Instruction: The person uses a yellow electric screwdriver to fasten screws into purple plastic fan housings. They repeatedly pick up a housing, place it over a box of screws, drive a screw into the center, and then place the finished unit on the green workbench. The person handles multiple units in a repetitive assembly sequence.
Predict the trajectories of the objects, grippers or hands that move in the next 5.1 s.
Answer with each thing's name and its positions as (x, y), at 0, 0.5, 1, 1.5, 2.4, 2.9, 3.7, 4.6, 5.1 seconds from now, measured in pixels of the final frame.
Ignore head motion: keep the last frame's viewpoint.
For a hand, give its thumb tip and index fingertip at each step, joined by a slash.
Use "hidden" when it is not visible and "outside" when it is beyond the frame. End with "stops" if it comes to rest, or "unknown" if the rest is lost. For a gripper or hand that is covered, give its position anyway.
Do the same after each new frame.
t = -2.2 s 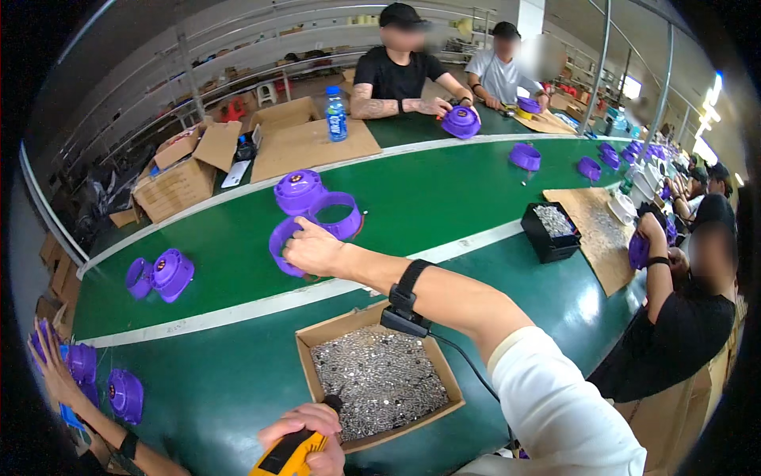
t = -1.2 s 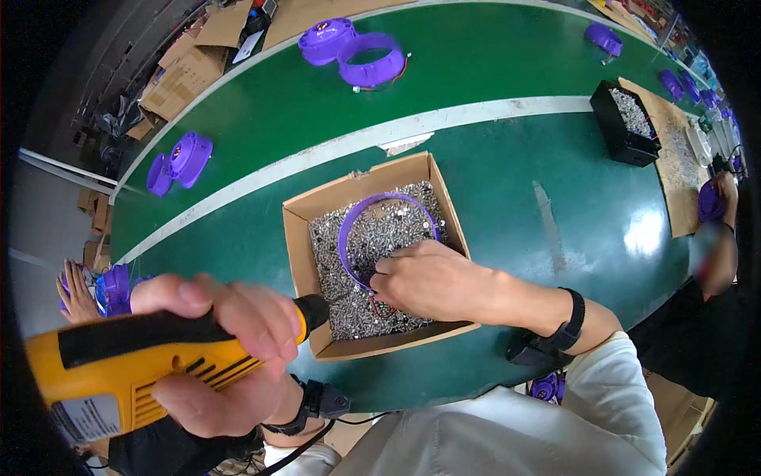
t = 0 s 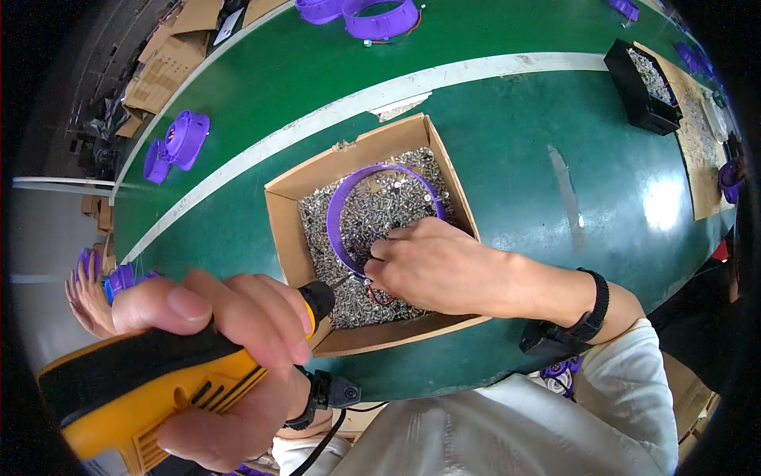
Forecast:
yellow electric screwdriver: (167, 387) (154, 303) (151, 315) (167, 353) (158, 365) (303, 327) hidden (247, 279) (240, 288)
purple ring fan housing: (384, 221) (381, 223) (382, 224) (384, 224) (381, 226) (344, 210) (348, 219) (352, 32) (352, 8)
left hand: (153, 447)/(175, 283) (117, 359)/(181, 213) (97, 372)/(155, 223) (146, 438)/(183, 261) (132, 440)/(155, 293) (178, 398)/(179, 333) (188, 302)/(211, 280) (216, 275)/(239, 258) (220, 281)/(242, 260)
right hand: (391, 283)/(392, 274) (395, 284)/(393, 274) (393, 283)/(395, 273) (393, 282)/(394, 274) (387, 289)/(395, 276) (367, 276)/(367, 265) (347, 281)/(359, 266) (299, 42)/(303, 24) (232, 137)/(238, 127)

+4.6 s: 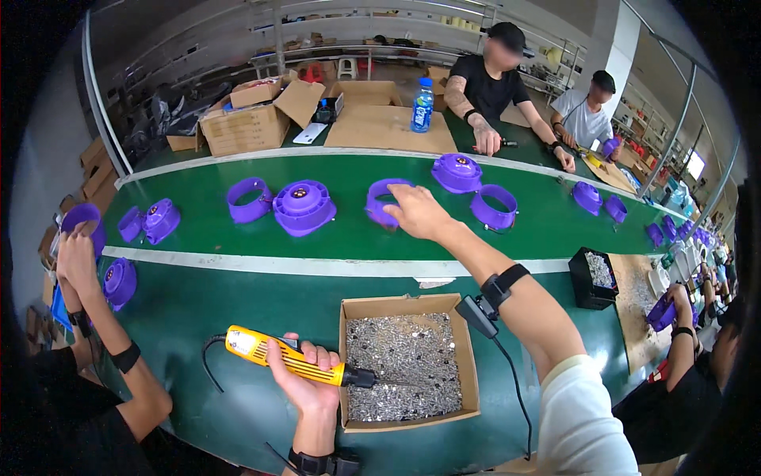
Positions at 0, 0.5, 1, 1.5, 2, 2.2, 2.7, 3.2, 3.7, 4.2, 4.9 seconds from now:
yellow electric screwdriver: (291, 358) (284, 362) (281, 361) (287, 360) (266, 387) (335, 386) (370, 383) (417, 369) (448, 353) (460, 368) (465, 353)
purple ring fan housing: (390, 202) (399, 182) stops
purple ring fan housing: (250, 200) (250, 200) (255, 198) (273, 170) (420, 348) (420, 352) (416, 346) stops
left hand: (264, 342)/(290, 339) (266, 349)/(294, 342) (272, 355)/(300, 346) (270, 353)/(297, 342) (254, 383)/(265, 355) (243, 403)/(270, 362) (362, 404)/(377, 332) (419, 401)/(411, 329) (460, 375)/(440, 334) (467, 391)/(450, 327) (485, 375)/(447, 329)
right hand: (386, 208)/(391, 195) (297, 243)/(302, 237) (259, 230)/(250, 206) (255, 213)/(259, 206) (385, 383)/(389, 370) (409, 391)/(410, 382) (403, 392)/(407, 383) stops

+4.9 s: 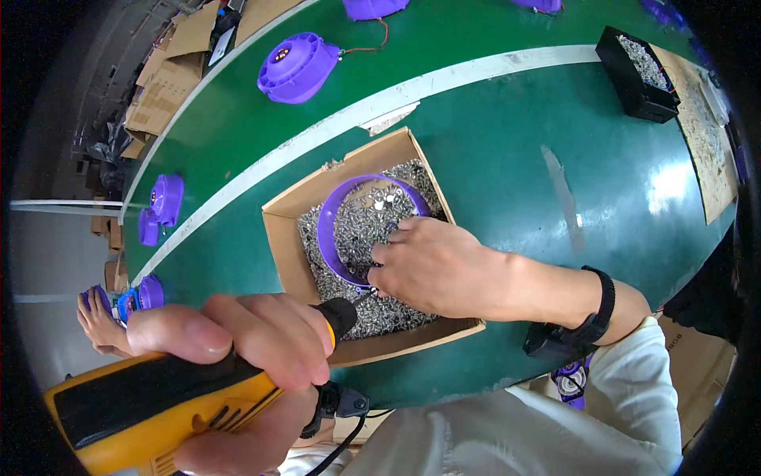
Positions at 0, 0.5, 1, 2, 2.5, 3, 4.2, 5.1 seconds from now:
yellow electric screwdriver: (184, 399) (211, 346) (205, 411) (187, 386) (147, 412) (188, 380) (210, 352) (234, 303)
purple ring fan housing: (373, 231) (375, 224) (369, 230) (371, 230) (385, 223) (388, 170) (391, 33) (417, 21)
left hand: (179, 472)/(189, 322) (241, 439)/(267, 275) outside/(189, 314) (177, 465)/(219, 309) (140, 443)/(154, 349) (184, 386)/(193, 338) (208, 356)/(223, 315) (223, 298)/(243, 272)
right hand: (391, 293)/(395, 284) (397, 289)/(398, 280) (389, 292)/(394, 285) (393, 292)/(396, 280) (392, 297)/(396, 270) (343, 230)/(355, 218) (340, 48)/(341, 42) (222, 200)/(222, 195)

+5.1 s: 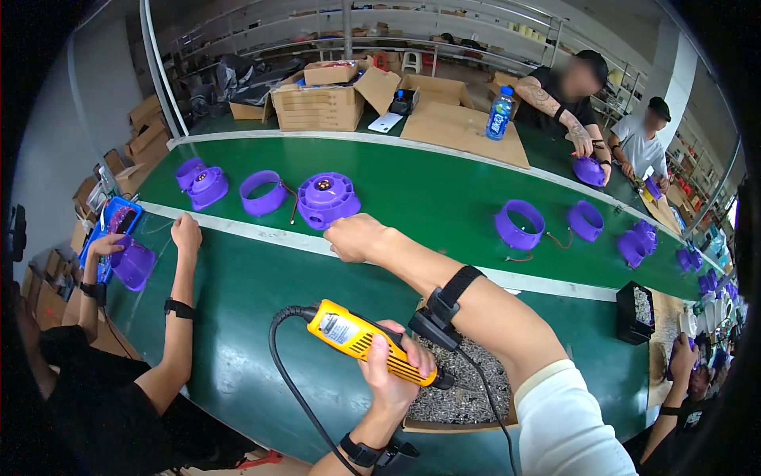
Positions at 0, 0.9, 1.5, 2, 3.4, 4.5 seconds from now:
yellow electric screwdriver: (371, 345) (354, 360) (374, 360) (413, 368) (576, 374) (577, 376)
purple ring fan housing: (263, 193) (273, 191) (425, 160) (501, 361) (509, 358) (509, 358)
left hand: (369, 335)/(397, 328) (376, 361)/(389, 351) (364, 352)/(394, 335) (348, 358)/(384, 329) (598, 397)/(565, 349) (585, 377)/(572, 358)
right hand: (344, 248)/(343, 244) (280, 210)/(280, 205) (359, 224)/(369, 213) (446, 393)/(455, 372) (494, 399)/(492, 400) (494, 401)/(493, 401)

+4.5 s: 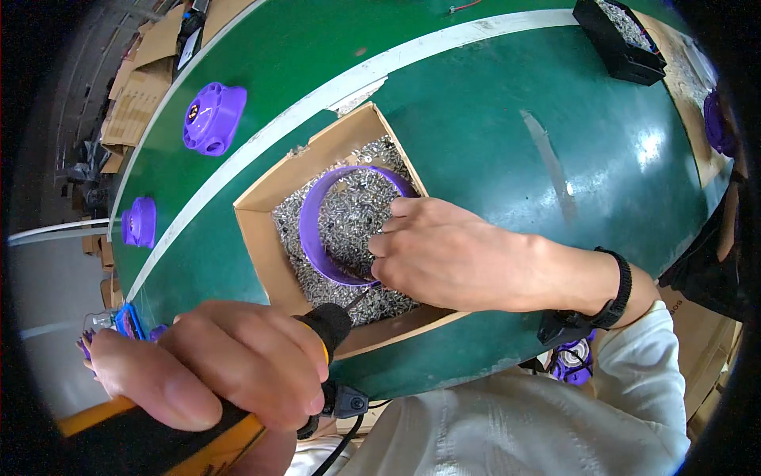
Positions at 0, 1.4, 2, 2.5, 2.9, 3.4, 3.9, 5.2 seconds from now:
yellow electric screwdriver: (184, 431) (195, 458) (168, 444) (192, 390) (204, 380) (205, 377) (205, 378) (209, 355)
purple ring fan housing: (357, 225) (359, 222) (357, 223) (355, 220) (360, 216) (354, 241) (216, 118) (343, 3)
left hand: (163, 452)/(167, 378) outside/(207, 378) outside/(152, 394) (193, 400)/(188, 345) (203, 390)/(198, 339) (208, 391)/(203, 341) (211, 386)/(208, 327) (201, 361)/(203, 317)
right hand: (408, 278)/(412, 275) (389, 264)/(373, 248) (392, 288)/(374, 252) (376, 278)/(322, 222) (378, 286)/(383, 265) (367, 289)/(353, 280) (197, 115)/(203, 103) (310, 137)/(322, 128)

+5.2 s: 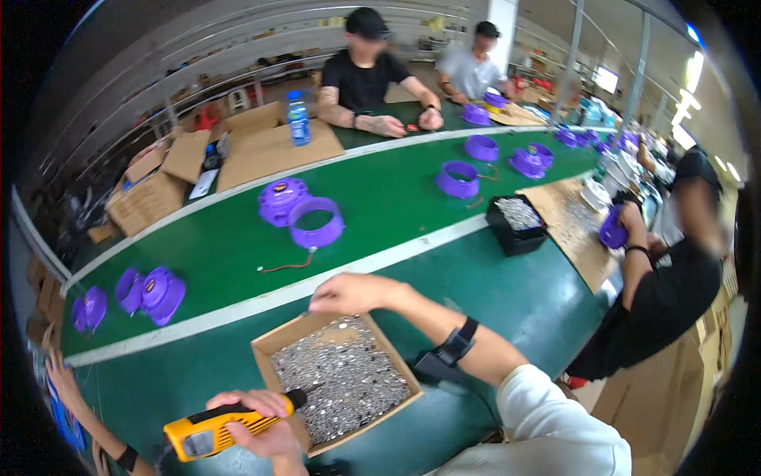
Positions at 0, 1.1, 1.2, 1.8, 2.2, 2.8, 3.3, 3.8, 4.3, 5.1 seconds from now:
yellow electric screwdriver: (228, 426) (232, 385) (231, 385) (234, 391) stops
left hand: (223, 428)/(229, 398) (194, 374)/(224, 375) (194, 373)/(226, 376) (193, 386)/(218, 375) (202, 383)/(225, 372) (206, 384)/(226, 373) (204, 385)/(229, 373) (205, 384)/(228, 374) (204, 384)/(226, 372) (214, 383)/(234, 369)
right hand: (314, 306)/(317, 303) (305, 323)/(316, 320) (305, 322)/(316, 320) (304, 325)/(316, 322) (304, 325)/(316, 321) (306, 324)/(318, 322) (307, 326)/(318, 321) (308, 325)/(319, 322) (306, 325)/(316, 321) (318, 318)/(326, 313)

